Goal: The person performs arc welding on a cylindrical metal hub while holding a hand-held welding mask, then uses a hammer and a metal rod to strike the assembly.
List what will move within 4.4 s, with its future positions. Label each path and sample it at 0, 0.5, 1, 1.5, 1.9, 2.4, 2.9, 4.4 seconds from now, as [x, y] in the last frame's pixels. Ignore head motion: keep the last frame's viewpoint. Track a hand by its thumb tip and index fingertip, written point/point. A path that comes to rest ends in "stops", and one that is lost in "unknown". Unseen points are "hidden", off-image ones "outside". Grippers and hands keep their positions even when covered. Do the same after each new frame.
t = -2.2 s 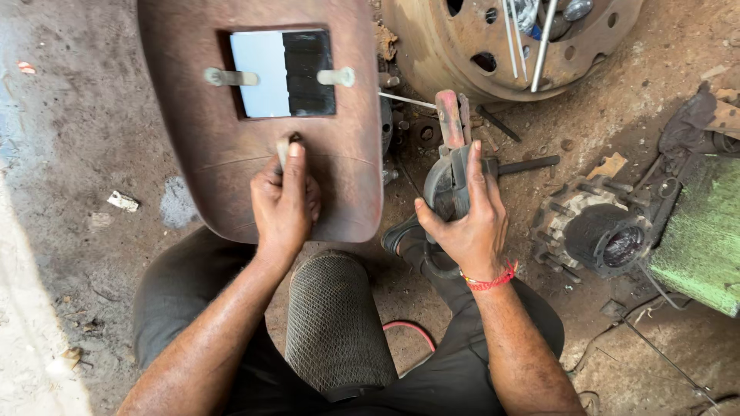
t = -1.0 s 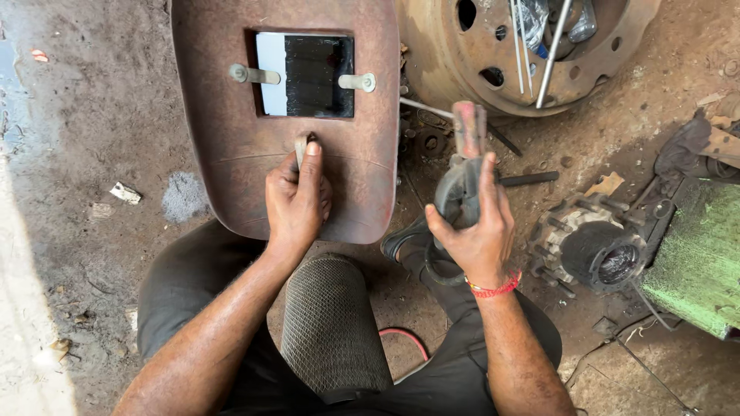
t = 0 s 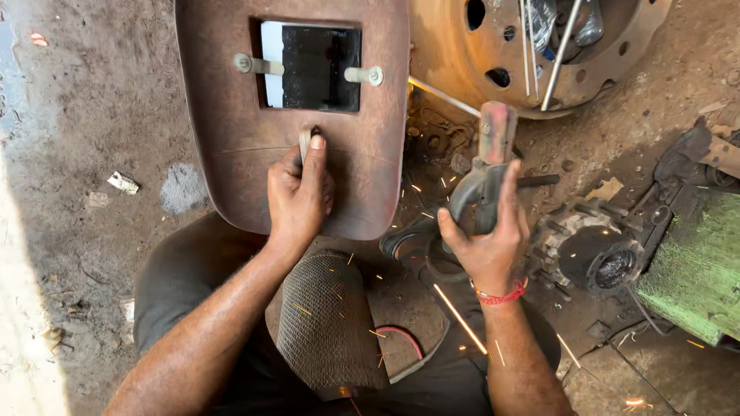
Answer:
brown hand-held welding mask: [301, 98] [293, 100] [346, 113] [412, 139] [412, 139] [415, 140] [413, 140] [291, 89]
electrode holder with welding electrode: [488, 185] [482, 187] [480, 182] [483, 222] [483, 223] hidden hidden [479, 179]
left hand: [318, 143]/[324, 175] [315, 141]/[324, 174] [352, 165]/[352, 191] [394, 205]/[380, 221] [394, 205]/[383, 220] [395, 206]/[380, 224] [394, 207]/[381, 223] [315, 137]/[319, 169]
right hand: [441, 209]/[517, 161] [441, 211]/[510, 157] [439, 208]/[508, 154] [446, 211]/[482, 178] [444, 209]/[481, 177] [450, 208]/[479, 180] [447, 209]/[476, 182] [441, 205]/[511, 148]

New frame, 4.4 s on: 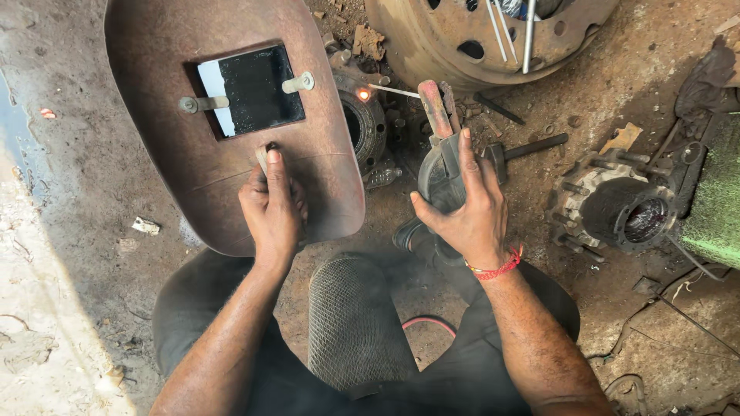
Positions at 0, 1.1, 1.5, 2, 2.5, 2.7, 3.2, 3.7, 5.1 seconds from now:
brown hand-held welding mask: [240, 113] [234, 107] [234, 102] [369, 130] [378, 138] [382, 140] [388, 145] [209, 104] [268, 116]
electrode holder with welding electrode: [447, 164] [444, 167] [441, 166] hidden hidden hidden hidden [448, 152] [439, 152]
left hand: [274, 155]/[288, 184] [267, 153]/[285, 184] [271, 155]/[291, 183] [360, 198]/[353, 213] [369, 207]/[358, 221] [371, 210]/[360, 219] [374, 215]/[362, 218] [260, 151]/[277, 179] [299, 147]/[305, 160]
right hand: [417, 196]/[471, 127] [413, 199]/[463, 133] [411, 198]/[460, 132] [420, 193]/[446, 159] [423, 200]/[447, 166] [424, 202]/[447, 171] [429, 203]/[444, 185] [415, 185]/[475, 121] [409, 186]/[460, 119]

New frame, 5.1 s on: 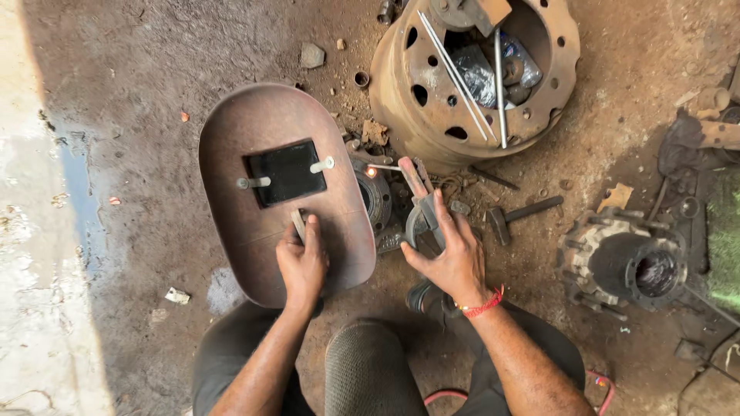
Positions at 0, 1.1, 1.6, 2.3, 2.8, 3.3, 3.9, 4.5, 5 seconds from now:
brown hand-held welding mask: [287, 193] [254, 183] [292, 183] [385, 203] [382, 201] [237, 191] [250, 195] [251, 197] [241, 190]
electrode holder with welding electrode: [427, 211] [429, 214] [429, 215] hidden hidden [471, 199] [476, 199] [471, 203] [443, 210]
left hand: [311, 215]/[317, 225] [291, 213]/[299, 228] [322, 227]/[326, 237] [378, 264]/[369, 273] [375, 263]/[366, 274] [265, 206]/[275, 224] [272, 208]/[283, 226] [273, 211]/[285, 233] [275, 212]/[285, 224]
right hand: [405, 242]/[440, 184] [407, 246]/[442, 187] [407, 246]/[442, 186] [425, 250]/[439, 224] [425, 248]/[440, 220] [441, 216]/[499, 172] [448, 212]/[506, 171] [437, 218]/[493, 172] [416, 239]/[458, 181]

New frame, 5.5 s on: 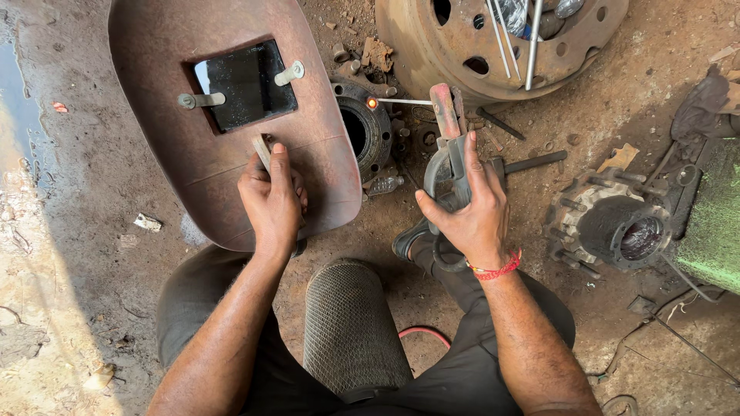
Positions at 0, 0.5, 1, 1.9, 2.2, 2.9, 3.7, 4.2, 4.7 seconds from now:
brown hand-held welding mask: [238, 107] [242, 110] [304, 123] [363, 242] [376, 238] [368, 244] [369, 240] stops
electrode holder with welding electrode: [454, 162] [450, 162] [515, 157] [400, 194] [397, 192] [383, 192] stops
left hand: [280, 146]/[290, 164] [284, 149]/[293, 167] [326, 167]/[324, 172] [398, 288]/[372, 275] [405, 277]/[375, 279] [399, 256]/[380, 264] [398, 249]/[379, 258] [398, 251]/[382, 258] [396, 247]/[374, 266]
right hand: [421, 195]/[475, 132] [419, 198]/[471, 134] [472, 171]/[547, 133] [381, 240]/[416, 161] [379, 244]/[406, 167] [368, 232]/[390, 164] [368, 227]/[388, 166] [367, 228]/[386, 167] [366, 221]/[388, 165]

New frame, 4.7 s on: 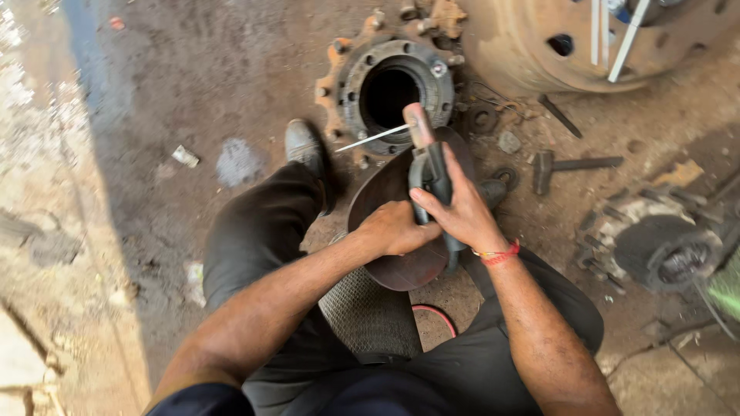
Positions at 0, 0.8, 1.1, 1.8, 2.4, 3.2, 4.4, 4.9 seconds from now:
brown hand-held welding mask: [407, 214] [418, 216] [416, 213] [389, 237] [397, 232] [371, 291] [307, 259] [302, 243]
electrode holder with welding electrode: [434, 171] [434, 189] [435, 189] [394, 234] [400, 236] [422, 263] [337, 237] [325, 226]
dark metal rod: [561, 116] [561, 116] [561, 116] [561, 116] [563, 160] [568, 267] [524, 195] [516, 128]
left hand: [436, 228]/[408, 243] [437, 237]/[423, 230] [434, 234]/[413, 246] [398, 270]/[375, 249] [388, 266]/[374, 246] [400, 308]/[378, 303] [336, 288]/[318, 261] [326, 275]/[317, 271]
right hand: [412, 196]/[443, 141] [539, 187]/[546, 169] [514, 188]/[517, 169] [555, 151]/[551, 149] [573, 133]/[568, 135] [557, 271]/[554, 256] [536, 190]/[537, 187] [522, 119]/[530, 125]

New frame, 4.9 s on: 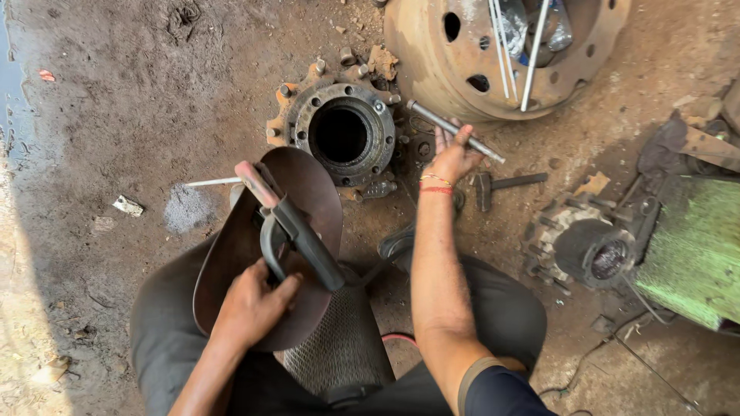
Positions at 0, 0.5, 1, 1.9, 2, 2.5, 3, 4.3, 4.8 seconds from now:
brown hand-held welding mask: [269, 248] [275, 248] [296, 259] [308, 254] [310, 259] [314, 260] [313, 261] [321, 266] [304, 275]
electrode holder with welding electrode: [291, 229] [299, 229] [327, 243] [340, 240] [341, 245] [347, 247] [347, 246] [349, 255] [303, 319]
dark metal rod: [456, 131] [441, 120] [412, 121] [424, 109] [442, 113] [451, 112] [443, 113] [429, 117] [462, 202]
left hand: [297, 277]/[286, 275] [305, 285]/[291, 282] [324, 296]/[309, 290] [333, 299]/[312, 292] [334, 298]/[317, 287] [335, 302]/[316, 294] [334, 304]/[316, 296] [342, 316]/[326, 294] [326, 343]/[313, 316]
right hand: [459, 123]/[467, 128] [450, 114]/[448, 118] [430, 113]/[434, 117] [442, 107]/[457, 107] [440, 104]/[445, 106] [440, 105]/[448, 106] [435, 107]/[439, 110] [418, 115]/[419, 117] [460, 204]/[465, 203]

